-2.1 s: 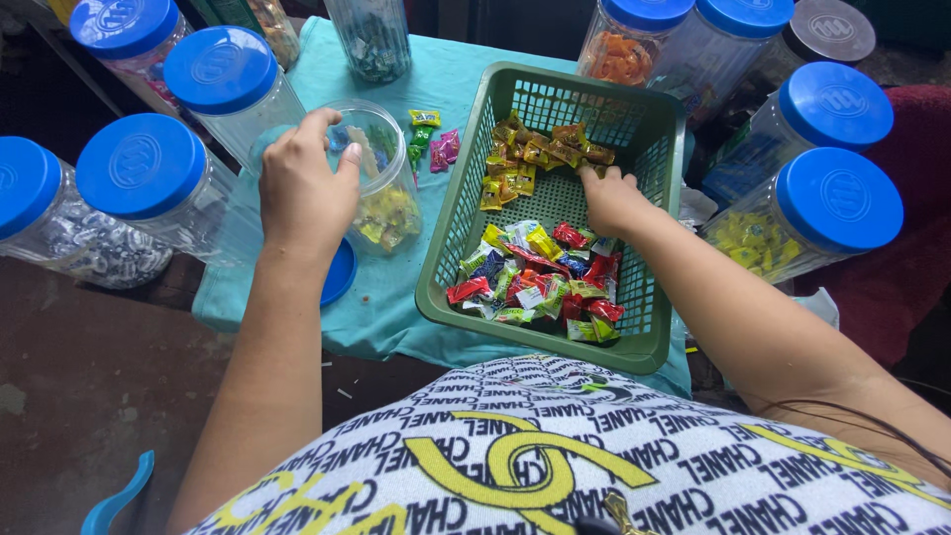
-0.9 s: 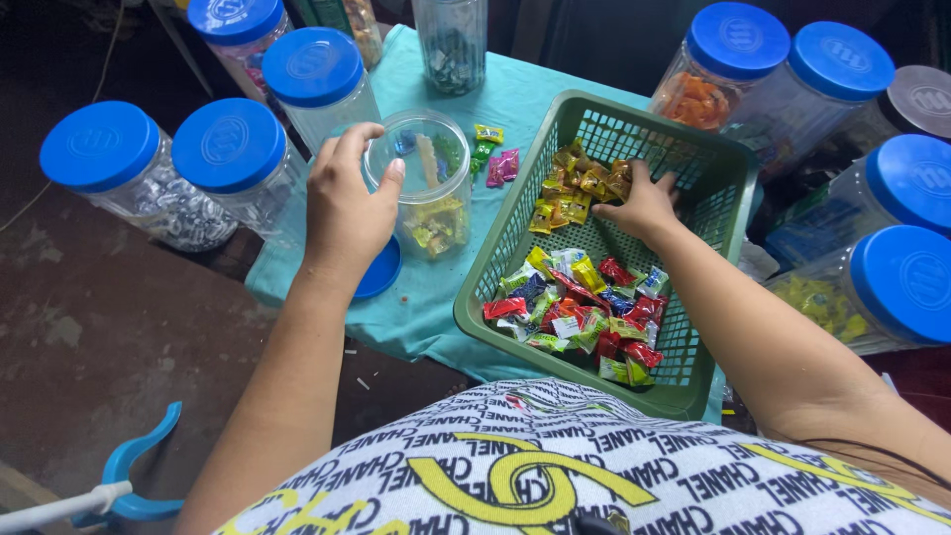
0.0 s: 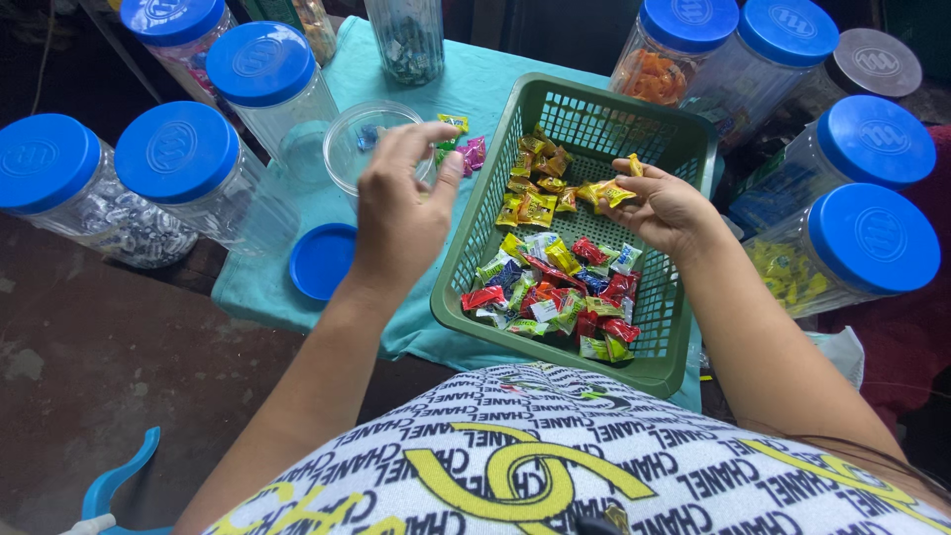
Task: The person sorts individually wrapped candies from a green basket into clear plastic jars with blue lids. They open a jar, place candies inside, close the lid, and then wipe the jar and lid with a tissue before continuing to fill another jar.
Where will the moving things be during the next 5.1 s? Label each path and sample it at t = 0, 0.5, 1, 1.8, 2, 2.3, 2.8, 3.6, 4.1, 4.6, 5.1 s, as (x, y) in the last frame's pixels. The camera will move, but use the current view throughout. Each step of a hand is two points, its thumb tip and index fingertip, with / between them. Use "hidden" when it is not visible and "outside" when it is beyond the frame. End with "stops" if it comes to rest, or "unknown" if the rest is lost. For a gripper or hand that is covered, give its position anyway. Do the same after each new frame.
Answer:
bunch of yellow wrapped candies: (608, 190) (527, 177) (469, 163) (430, 152) (404, 124) (379, 162) hidden hidden hidden hidden hidden
bunch of yellow wrapped candies: hidden hidden hidden (584, 206) (584, 206) (584, 206) (574, 204) (558, 229) (492, 188) (336, 143) hidden
left hand: (460, 157)/(459, 135) (519, 215)/(533, 178) (407, 153)/(396, 124) (339, 162)/(337, 146) (345, 161)/(354, 167) (343, 149)/(362, 159) (418, 177)/(416, 159) (498, 230)/(500, 217) (472, 196)/(470, 170) (371, 149)/(340, 101) (387, 154)/(343, 87)
right hand: (619, 177)/(614, 164) (518, 189)/(512, 168) (469, 172)/(461, 153) (417, 161)/(417, 127) (395, 145)/(391, 95) (403, 132)/(386, 105) (590, 220)/(583, 188) (554, 244)/(556, 227) (483, 213)/(471, 182) (512, 210)/(512, 164) (530, 234)/(524, 217)

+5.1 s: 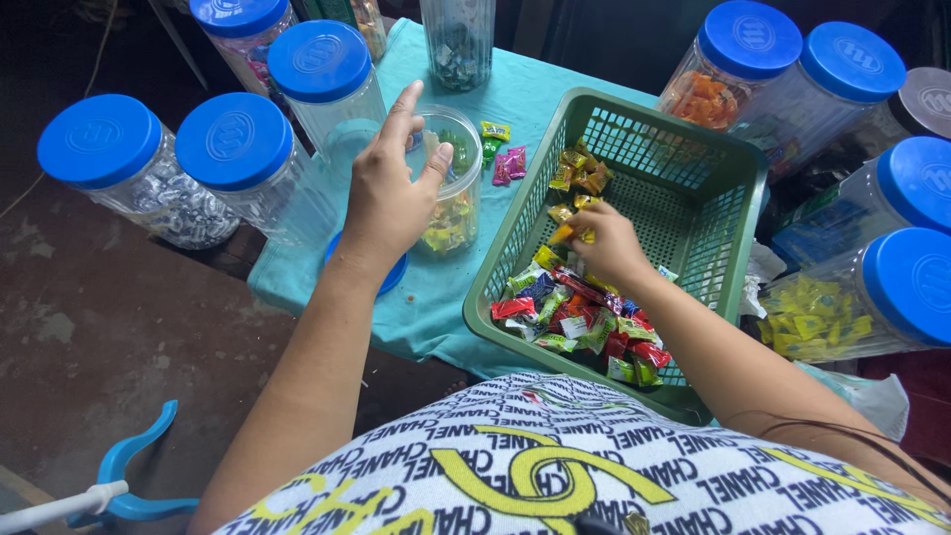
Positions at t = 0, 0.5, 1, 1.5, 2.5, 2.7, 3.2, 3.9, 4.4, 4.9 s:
bunch of yellow wrapped candies: (572, 224) (545, 147) (446, 116) hidden hidden hidden hidden hidden hidden hidden
bunch of yellow wrapped candies: hidden hidden (587, 174) (605, 180) (628, 187) (638, 188) (517, 170) (437, 138) (440, 139) hidden
dark wrapped candy: hidden hidden hidden hidden (594, 177) (594, 177) (594, 177) (594, 193) (624, 208) (653, 247)
left hand: (450, 151)/(414, 83) (481, 149)/(477, 122) (395, 148)/(384, 120) (399, 150)/(407, 131) (406, 166)/(412, 147) (463, 165)/(459, 140) (510, 140)/(527, 135) (444, 134)/(442, 112) (441, 140)/(448, 111) (464, 151)/(465, 122)
right hand: (571, 243)/(567, 225) (530, 149)/(524, 133) (428, 136)/(419, 88) (510, 149)/(505, 107) (621, 184)/(630, 170) (643, 171)/(640, 169) (523, 190)/(527, 117) (595, 205)/(584, 175) (609, 220)/(619, 196) (660, 262)/(640, 239)

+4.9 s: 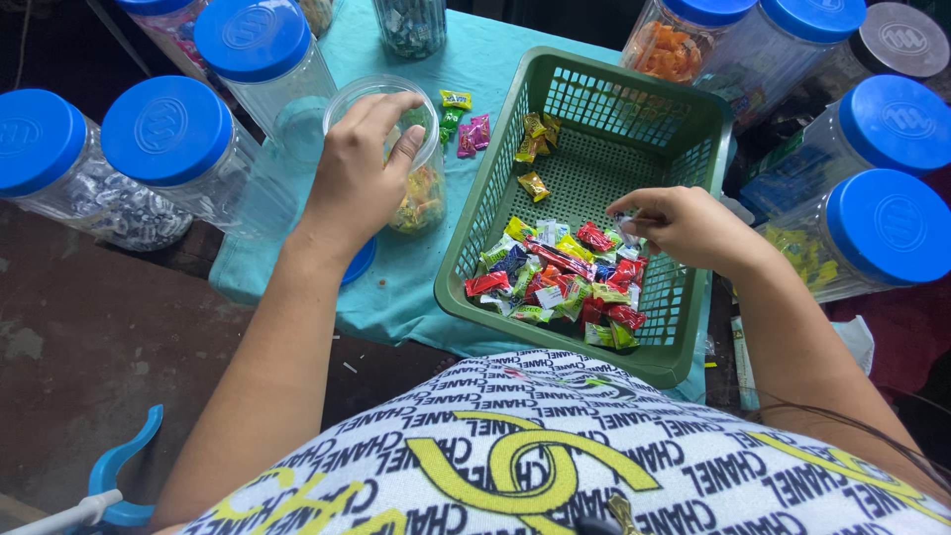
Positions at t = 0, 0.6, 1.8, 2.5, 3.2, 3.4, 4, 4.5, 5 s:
bunch of gold wrapped candies: (536, 137) (534, 150) (486, 187) (471, 183) (462, 180) (385, 116) hidden hidden hidden
gold wrapped candy: (532, 186) (532, 186) (532, 186) (532, 186) (532, 186) (532, 186) (537, 195) (548, 158) (548, 181)
left hand: (420, 131)/(419, 100) (361, 159)/(380, 132) (484, 160)/(474, 136) (479, 154)/(475, 132) (463, 172)/(457, 161) (395, 117)/(388, 98) (370, 123)/(362, 166) (352, 159)/(377, 164) (311, 159)/(360, 155)
right hand: (634, 235)/(614, 213) (526, 176)/(539, 120) (491, 203)/(466, 154) (497, 183)/(470, 148) (491, 189)/(480, 161) (559, 165)/(550, 144) (540, 206)/(538, 189) (552, 170)/(547, 140) (551, 188)/(552, 175)

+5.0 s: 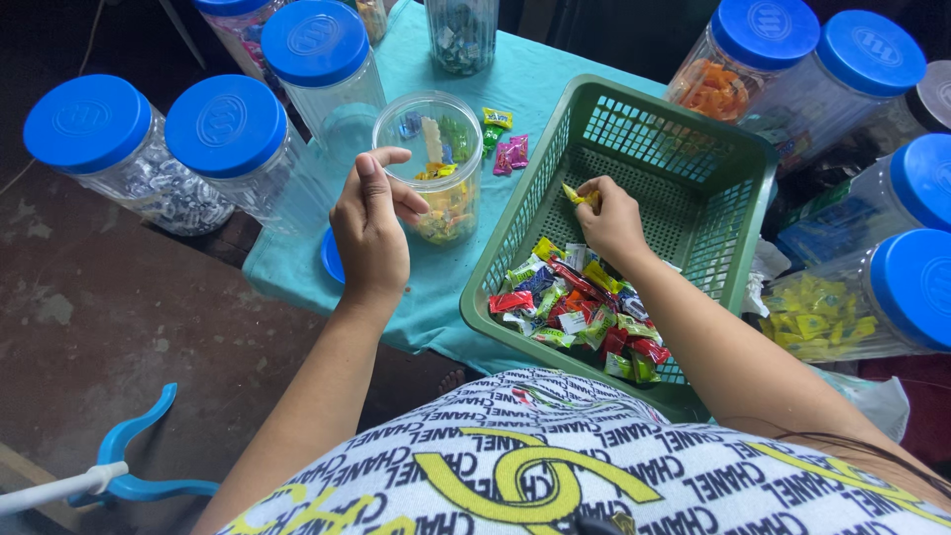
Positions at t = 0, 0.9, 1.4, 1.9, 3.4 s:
clear plastic jar of yellow candies: (434, 169) (434, 169) (434, 169) (434, 169) (487, 206)
blue jar lid: (340, 253) (369, 251) (367, 248) (440, 245) (561, 204)
gold wrapped candy: (581, 196) (432, 127) hidden hidden hidden
left hand: (365, 157)/(408, 156) (384, 278)/(325, 242) (406, 274)/(346, 220) (392, 221)/(449, 216) (518, 269)/(532, 140)
right hand: (583, 204)/(585, 191) (446, 88)/(446, 60) (519, 150)/(517, 119) (454, 312)/(442, 172) (534, 286)/(539, 149)

